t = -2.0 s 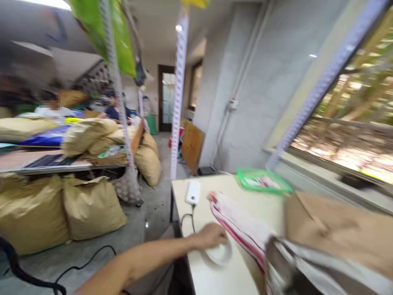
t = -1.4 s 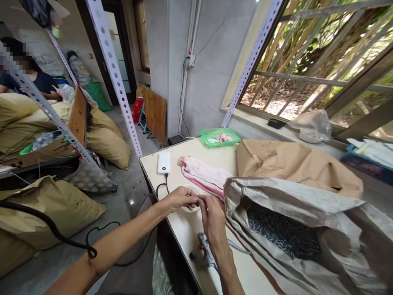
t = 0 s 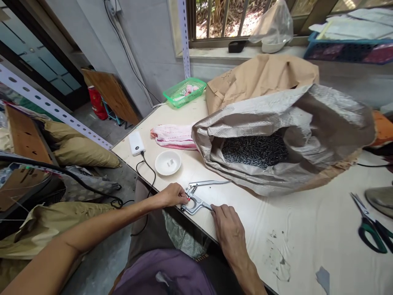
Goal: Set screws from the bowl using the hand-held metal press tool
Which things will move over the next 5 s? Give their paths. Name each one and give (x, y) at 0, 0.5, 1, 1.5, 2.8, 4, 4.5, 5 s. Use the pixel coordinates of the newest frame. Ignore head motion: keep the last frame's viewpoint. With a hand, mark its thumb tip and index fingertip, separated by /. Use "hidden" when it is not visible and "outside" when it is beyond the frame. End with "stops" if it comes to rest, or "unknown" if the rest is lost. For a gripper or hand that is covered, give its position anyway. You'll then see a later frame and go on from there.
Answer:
silver metal hand press pliers: (200, 197) (199, 197) (199, 197) (200, 198) (208, 201) hidden hidden (204, 195)
left hand: (187, 202)/(183, 203) (187, 202)/(183, 206) (186, 206)/(180, 206) (187, 206)/(180, 207) (214, 210)/(212, 203) (188, 214)/(185, 215) (186, 212)/(181, 213) (169, 163)/(172, 162)
right hand: (215, 212)/(211, 208) (216, 212)/(212, 208) (216, 213)/(211, 209) (210, 209)/(217, 182) (220, 205)/(220, 205) unknown

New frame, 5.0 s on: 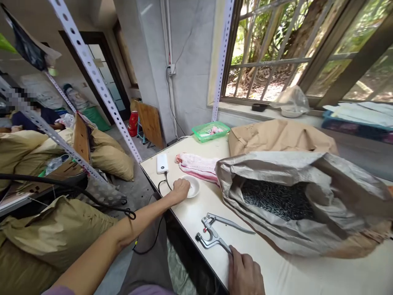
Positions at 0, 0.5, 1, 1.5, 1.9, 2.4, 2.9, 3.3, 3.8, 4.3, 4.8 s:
silver metal hand press pliers: (218, 233) (216, 234) (215, 235) (214, 235) (215, 235) (213, 233) (213, 235) (213, 235) (212, 236) stops
left hand: (187, 189)/(189, 189) (196, 211)/(196, 212) (202, 232)/(199, 235) (199, 234)/(198, 236) (203, 252)/(207, 257) (200, 245)/(203, 247) unknown
right hand: (231, 256)/(229, 246) (231, 256)/(228, 248) (231, 258)/(227, 249) (232, 258)/(227, 251) (238, 243)/(229, 231) (231, 227)/(226, 224) (232, 261)/(226, 251) (232, 260)/(227, 255) (225, 259)/(232, 229) (228, 259)/(232, 228) (230, 258)/(233, 232)

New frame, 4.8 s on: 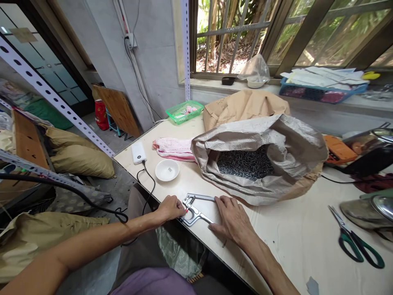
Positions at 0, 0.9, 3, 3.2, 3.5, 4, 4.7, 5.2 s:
silver metal hand press pliers: (196, 210) (208, 213) hidden hidden (167, 201) (167, 201) (186, 203) (195, 205)
left hand: (182, 211)/(180, 215) (206, 222)/(206, 208) (176, 230)/(176, 233) (173, 194)/(177, 197) (169, 167)/(173, 170) (171, 171)/(175, 171) (169, 169)/(172, 170) (183, 209)/(184, 210)
right hand: (213, 221)/(214, 199) (213, 220)/(213, 213) unknown

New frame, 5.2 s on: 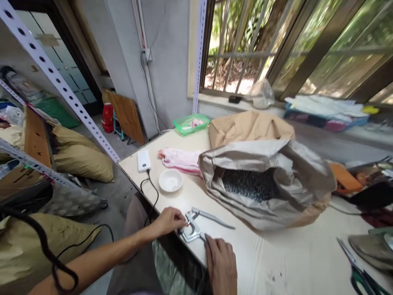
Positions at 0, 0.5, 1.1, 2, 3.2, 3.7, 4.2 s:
silver metal hand press pliers: (200, 227) (198, 231) (198, 221) (203, 228) (202, 227) (211, 234) (212, 231)
left hand: (184, 227)/(184, 228) (191, 233)/(194, 235) (181, 226)/(183, 230) (181, 229)/(177, 233) (183, 230)/(176, 230) (204, 244)/(211, 227) (204, 244)/(204, 234)
right hand: (207, 247)/(203, 236) (222, 216)/(216, 210) (207, 244)/(207, 229) (213, 249)/(206, 236) (209, 247)/(214, 219) (211, 245)/(212, 228) (211, 243)/(213, 241)

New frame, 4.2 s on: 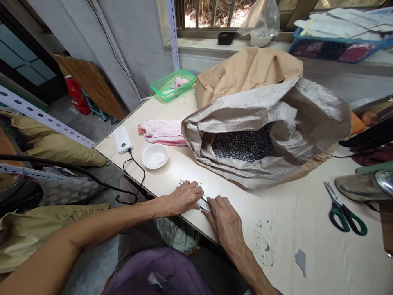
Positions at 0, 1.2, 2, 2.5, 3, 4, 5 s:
silver metal hand press pliers: (202, 201) (191, 198) (191, 197) (190, 196) (193, 193) stops
left hand: (199, 207)/(199, 199) (169, 191)/(170, 197) (175, 199)/(171, 200) (172, 191)/(170, 194) (178, 199)/(175, 202) (182, 201)/(181, 205) (188, 201)/(188, 199)
right hand: (205, 207)/(208, 204) (202, 219)/(203, 200) (196, 209)/(196, 198) (197, 207)/(193, 208) (204, 205)/(198, 200) (201, 202)/(200, 200) (189, 206)/(185, 203)

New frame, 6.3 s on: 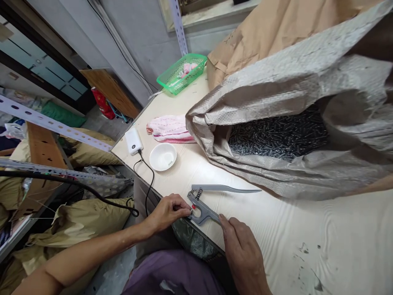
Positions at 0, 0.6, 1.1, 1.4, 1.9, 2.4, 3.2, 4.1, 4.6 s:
silver metal hand press pliers: (208, 206) (207, 205) (209, 207) (209, 206) (208, 208) (215, 211) (218, 210) (206, 203) (203, 201)
left hand: (192, 210)/(190, 213) (190, 211)/(189, 215) (191, 211)/(187, 214) (190, 212)/(188, 214) (191, 211)/(186, 214) (214, 228)/(220, 195) (226, 216)/(218, 210) (189, 204)/(190, 203) (181, 207)/(177, 206)
right hand: (227, 232)/(219, 212) (227, 223)/(220, 214) (224, 216)/(237, 186) (218, 220)/(228, 185) (222, 215)/(227, 191) (225, 216)/(225, 197) (235, 213)/(232, 219) (217, 219)/(216, 213) (217, 216)/(216, 219)

